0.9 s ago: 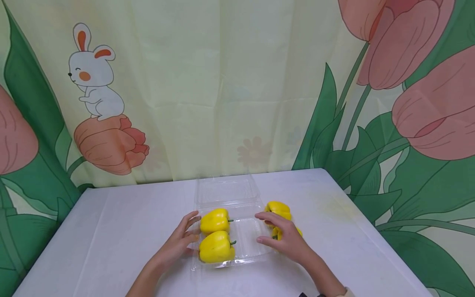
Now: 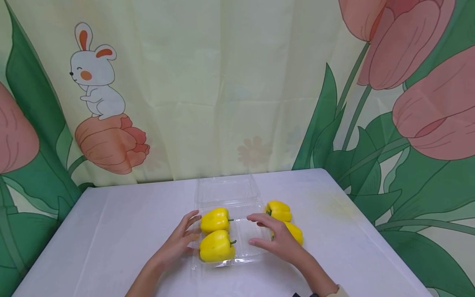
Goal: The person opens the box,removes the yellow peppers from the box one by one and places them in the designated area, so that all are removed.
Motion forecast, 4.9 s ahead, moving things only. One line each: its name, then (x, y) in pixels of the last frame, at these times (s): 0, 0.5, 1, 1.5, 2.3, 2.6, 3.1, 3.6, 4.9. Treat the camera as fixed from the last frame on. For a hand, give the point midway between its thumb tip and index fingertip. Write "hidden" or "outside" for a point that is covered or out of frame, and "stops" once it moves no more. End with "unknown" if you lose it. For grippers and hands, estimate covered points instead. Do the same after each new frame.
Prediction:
right hand: (249, 231) (245, 232) (240, 235) (236, 237) (231, 239) (229, 239) (227, 241) (225, 241) (221, 246)

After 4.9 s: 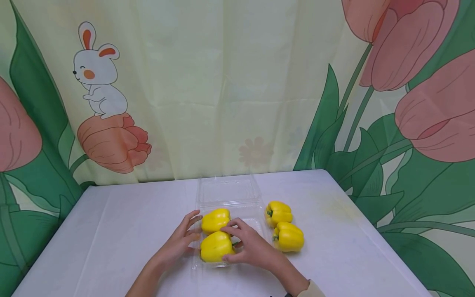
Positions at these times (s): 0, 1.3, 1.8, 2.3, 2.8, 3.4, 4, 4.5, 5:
yellow bell pepper: (217, 247) (221, 241) (225, 235) (228, 232) (231, 231) (235, 228) (241, 226) (245, 225) (248, 224)
right hand: (222, 246) (229, 236) (233, 232) (236, 229) (239, 228) (243, 225) (249, 223) (253, 222) (256, 222)

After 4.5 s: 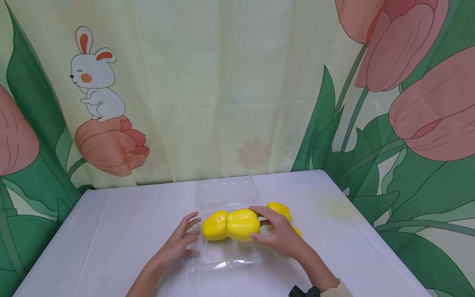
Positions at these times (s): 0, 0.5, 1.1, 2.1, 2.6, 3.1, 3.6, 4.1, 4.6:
yellow bell pepper: (243, 225) (246, 225) (250, 223) (259, 221) (264, 219) (268, 217) (272, 215) (275, 214) (278, 213)
right hand: (251, 223) (254, 222) (259, 221) (269, 218) (273, 217) (277, 214) (281, 212) (284, 211) (287, 210)

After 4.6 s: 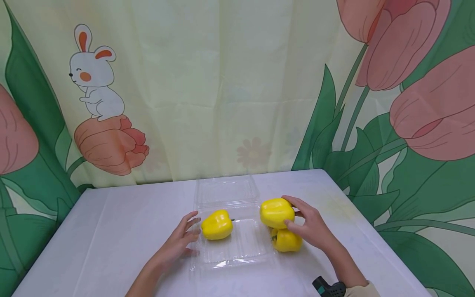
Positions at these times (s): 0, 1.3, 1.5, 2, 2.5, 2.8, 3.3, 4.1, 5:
yellow bell pepper: (278, 213) (285, 210) (286, 210) (289, 210) (291, 208) (292, 208) (294, 207) (297, 206) (299, 204)
right hand: (287, 210) (294, 207) (296, 206) (298, 206) (301, 205) (303, 204) (305, 204) (308, 202) (311, 201)

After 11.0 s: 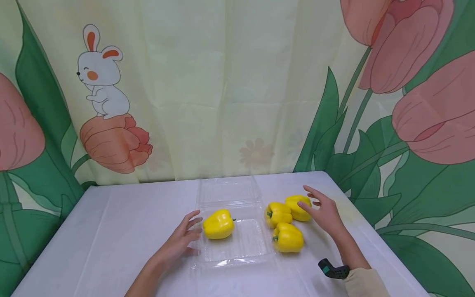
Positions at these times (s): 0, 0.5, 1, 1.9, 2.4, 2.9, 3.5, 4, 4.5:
right hand: (305, 195) (300, 195) (293, 195) (275, 200) (269, 201) (263, 203) (257, 206) (252, 209) (249, 210)

